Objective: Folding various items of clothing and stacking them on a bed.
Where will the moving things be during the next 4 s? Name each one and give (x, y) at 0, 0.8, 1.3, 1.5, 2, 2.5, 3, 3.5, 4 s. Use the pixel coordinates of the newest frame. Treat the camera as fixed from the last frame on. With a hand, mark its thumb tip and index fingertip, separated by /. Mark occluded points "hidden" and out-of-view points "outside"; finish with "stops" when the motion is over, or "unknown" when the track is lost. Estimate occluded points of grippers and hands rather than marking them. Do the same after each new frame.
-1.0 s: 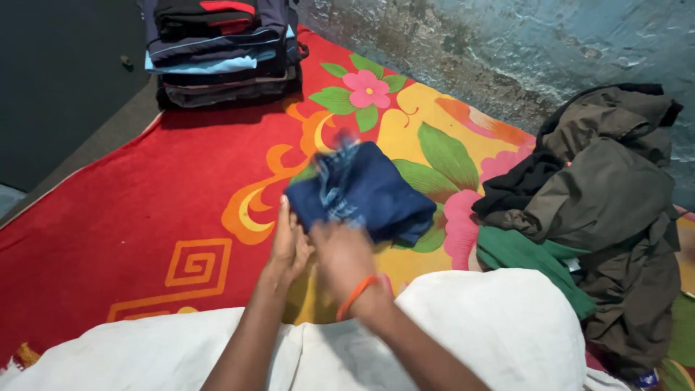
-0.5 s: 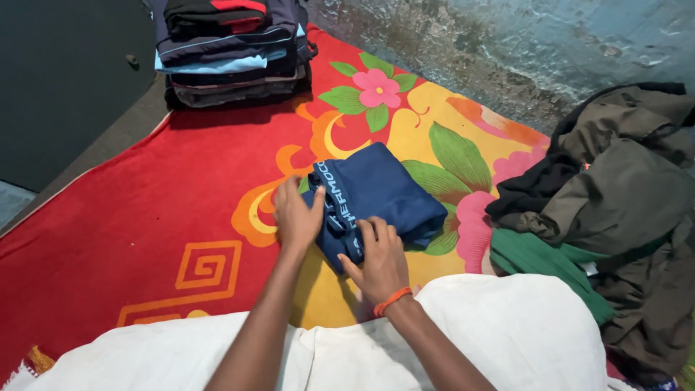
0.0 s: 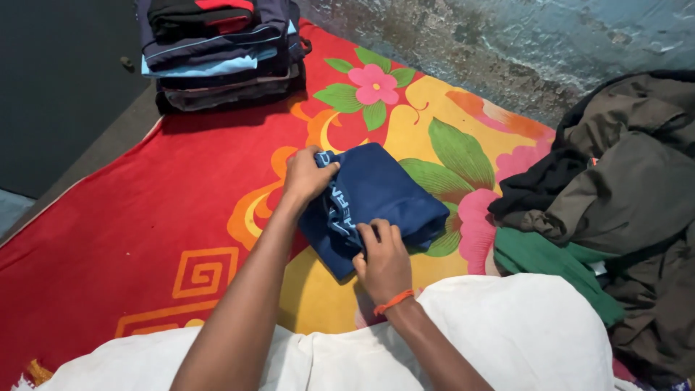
navy blue garment with lettered waistband: (371, 206) (367, 206) (371, 214) (369, 214) (365, 214) (333, 205) (337, 223) stops
left hand: (336, 164)/(322, 154) (366, 190)/(365, 162) (359, 204)/(339, 172) (343, 193)/(322, 168) (333, 197)/(320, 201) (304, 234)/(281, 215) (328, 239)/(316, 217) (333, 214)/(318, 176) (322, 222)/(288, 187)
right hand: (362, 256)/(361, 226) (371, 189)/(382, 165) (390, 199)/(420, 180) (403, 203)/(432, 185) (380, 233)/(381, 239) (373, 196)/(373, 187) (357, 228)/(380, 203) (333, 232)/(354, 197) (347, 232)/(362, 201)

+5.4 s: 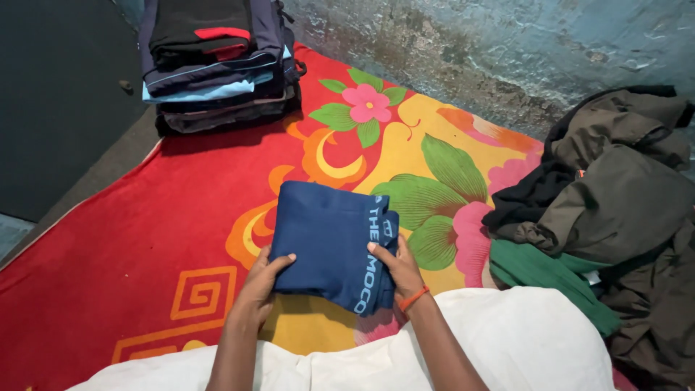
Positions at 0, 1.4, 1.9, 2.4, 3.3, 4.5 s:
navy blue garment with lettered waistband: (331, 245) (270, 87) (204, 19) stops
left hand: (295, 255)/(286, 241) (289, 240)/(273, 221) (289, 241)/(281, 232) (288, 248)/(283, 243) (284, 253)/(278, 243) (293, 253)/(276, 226)
right hand: (372, 245)/(378, 231) (313, 67)/(298, 60) (249, 11)/(250, 14) outside (176, 36)/(188, 8) (342, 328)/(360, 289)

